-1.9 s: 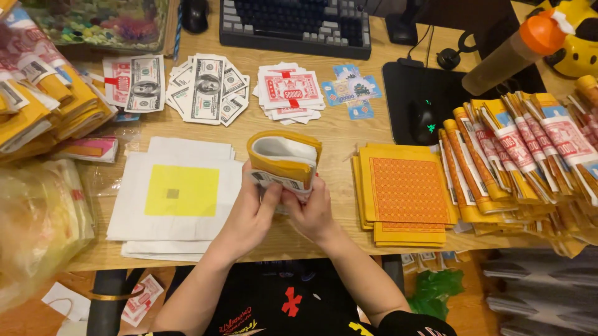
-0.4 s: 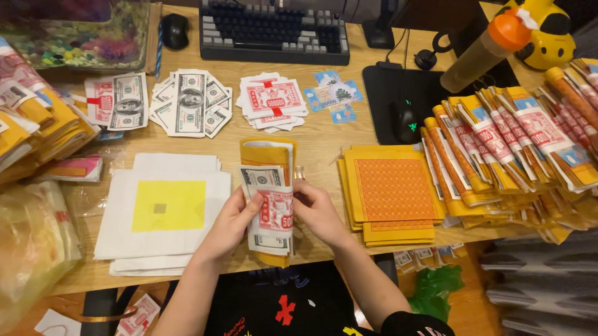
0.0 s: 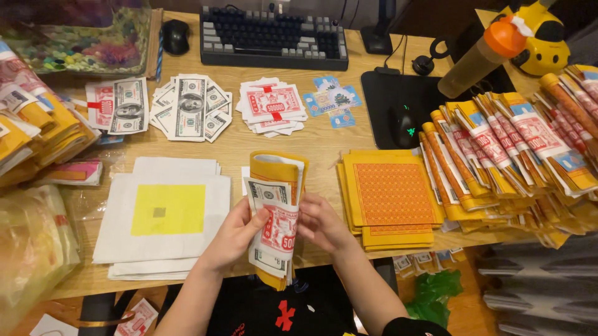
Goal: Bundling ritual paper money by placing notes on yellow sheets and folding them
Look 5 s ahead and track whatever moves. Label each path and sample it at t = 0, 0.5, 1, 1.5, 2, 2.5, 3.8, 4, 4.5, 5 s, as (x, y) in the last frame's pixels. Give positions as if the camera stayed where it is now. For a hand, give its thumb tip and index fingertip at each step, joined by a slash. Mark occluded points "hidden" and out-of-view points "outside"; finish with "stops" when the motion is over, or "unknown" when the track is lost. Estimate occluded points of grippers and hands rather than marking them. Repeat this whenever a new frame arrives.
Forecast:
yellow paper bundle with banknotes: (276, 219) (265, 183) (252, 170) (267, 177) (297, 161) (250, 163) (526, 115) (526, 115) hidden hidden
yellow sheets with orange pattern: (392, 192) (392, 192) (392, 192) (392, 192) (392, 192) (392, 192) (392, 192) (392, 192) (384, 178) (403, 171)
left hand: (265, 207)/(274, 196) (257, 191)/(254, 172) (279, 193)/(261, 186) (231, 215)/(246, 170) (268, 178)/(272, 157) (231, 160)/(230, 147) (140, 197)/(138, 188) (136, 206)/(121, 193) (178, 200)/(184, 170) (186, 202)/(196, 173)
right hand: (299, 203)/(294, 206) (287, 198)/(289, 172) (277, 186)/(277, 179) (286, 175)/(274, 166) (303, 158)/(311, 143) (265, 203)/(271, 172) (415, 209)/(403, 184) (404, 223)/(383, 191) (412, 209)/(393, 187) (446, 193)/(428, 164)

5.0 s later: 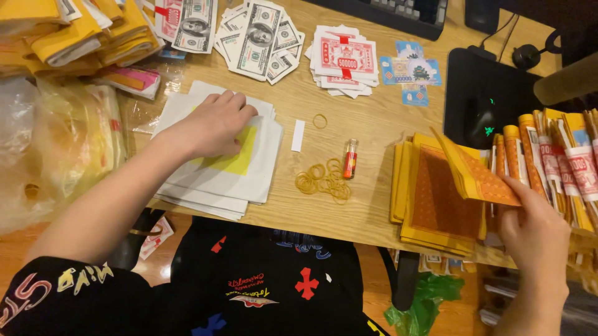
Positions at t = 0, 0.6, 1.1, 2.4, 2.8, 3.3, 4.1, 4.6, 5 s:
yellow sheets with orange pattern: (481, 177) (528, 185) (508, 211) (352, 170) (394, 103) (375, 110) (354, 195) (378, 157) (394, 160)
white sheets with yellow square: (222, 149) (221, 141) (285, 130) hidden (375, 153) (372, 166) (372, 213) hidden hidden
left hand: (234, 145)/(250, 117) (224, 140)/(224, 131) (265, 114)/(273, 106) (332, 154)/(334, 140) (372, 211)/(403, 193) (323, 161)/(320, 143) (346, 191)/(358, 173) (334, 138)/(331, 115) (270, 50)/(238, 34)
right hand: (517, 214)/(506, 177) (578, 192)/(562, 192) (561, 171)/(551, 168) (378, 159)/(370, 164) (449, 205)/(419, 153) (405, 172)/(420, 145) (396, 141)/(375, 117) (379, 146)/(369, 136) (394, 149)/(381, 134)

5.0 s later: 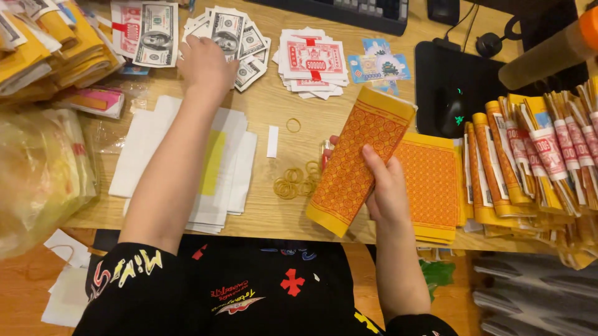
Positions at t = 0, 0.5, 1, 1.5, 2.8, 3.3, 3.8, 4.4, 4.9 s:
yellow sheets with orange pattern: (361, 161) (359, 154) (352, 139) (327, 134) (260, 124) (299, 145) (294, 145) (236, 121) (230, 125)
white sheets with yellow square: hidden hidden hidden hidden hidden (325, 144) (283, 106) (228, 55) hidden
imitation hundred-dollar note: (225, 35) (231, 34) (338, 132) (329, 134) (262, 102) (292, 139) (297, 154) (232, 100) (225, 98)
blue imitation banknote: (378, 67) (378, 67) (378, 67) (378, 67) (381, 55) (336, 134) (330, 132) (264, 96) hidden
red and white ritual note: (314, 57) (314, 57) (314, 57) (314, 57) (314, 57) (314, 57) (314, 57) (314, 57) (310, 21)
left hand: (237, 55)/(202, 42) (218, 38)/(220, 40) (324, 135)/(324, 131) (318, 143)/(310, 125) (258, 133)/(260, 119) (298, 156)/(305, 140) (293, 165)/(297, 141) (239, 139)/(248, 124) (233, 127)/(231, 112)
right hand: (363, 148)/(351, 133) (363, 139)/(351, 128) (387, 118)/(362, 95) (341, 112)/(352, 89) (391, 65)/(404, 63) (318, 149)/(304, 137) (324, 155)/(308, 127) (319, 87)/(306, 52) (330, 58)/(318, 28)

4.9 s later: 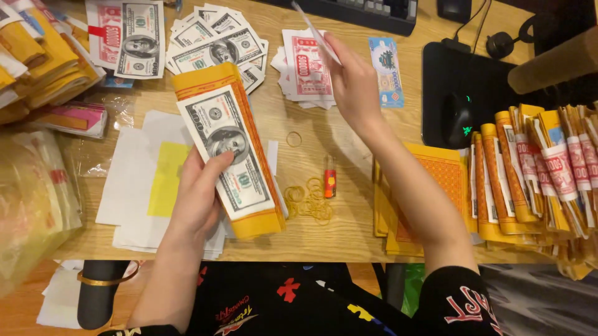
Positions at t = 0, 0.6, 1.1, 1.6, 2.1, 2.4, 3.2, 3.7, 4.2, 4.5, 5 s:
yellow sheets with orange pattern: (229, 151) (276, 182) (290, 177) (201, 153) (255, 190) (279, 201) (294, 205) (291, 219) (297, 195) (320, 188) (310, 164)
white sheets with yellow square: hidden hidden (288, 135) hidden hidden hidden hidden hidden hidden (326, 131) (301, 133)
imitation hundred-dollar note: (227, 151) (278, 182) (288, 195) (205, 164) (254, 198) (275, 204) (291, 204) (286, 218) (296, 201) (318, 199) (301, 165)
red and white ritual note: (316, 33) (297, 170) (306, 204) (231, 174) (271, 206) (290, 213) (303, 205) (298, 223) (307, 208) (328, 209) (345, 199)
thin yellow rubber band: hidden hidden hidden hidden hidden (329, 195) (330, 185) (331, 206) (357, 183) (359, 188) (335, 188)
left hand: (232, 155)/(230, 135) (254, 175)/(258, 140) (296, 206)/(290, 175) (204, 167)/(217, 144) (250, 186)/(262, 168) (275, 191)/(288, 179) (291, 190)/(298, 176) (288, 199)/(301, 186) (291, 195)/(295, 168) (311, 199)/(297, 168) (332, 195)/(327, 193)
right hand: (337, 73)/(325, 40) (314, 192)/(294, 171) (308, 201)/(319, 167) (319, 181)/(316, 168) (318, 188)/(318, 184) (319, 189)/(319, 185) (323, 183)/(320, 178) (326, 203)/(325, 212) (344, 194)/(342, 163) (326, 187)/(337, 171) (334, 176)/(340, 180)

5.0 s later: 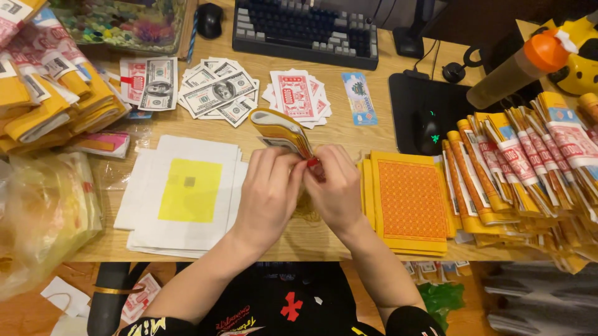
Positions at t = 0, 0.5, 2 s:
yellow sheets with orange pattern: (285, 145) (312, 160) (296, 135)
white sheets with yellow square: (276, 120) (324, 169) hidden
imitation hundred-dollar note: (278, 146) hidden (295, 142)
red and white ritual note: (314, 168) hidden (300, 146)
thin yellow rubber band: (306, 163) hidden (296, 149)
left hand: (302, 163)/(299, 163) (238, 182)/(265, 155) (273, 146)/(278, 135)
right hand: (308, 159)/(312, 159) (321, 164)/(331, 156) (299, 153)/(298, 146)

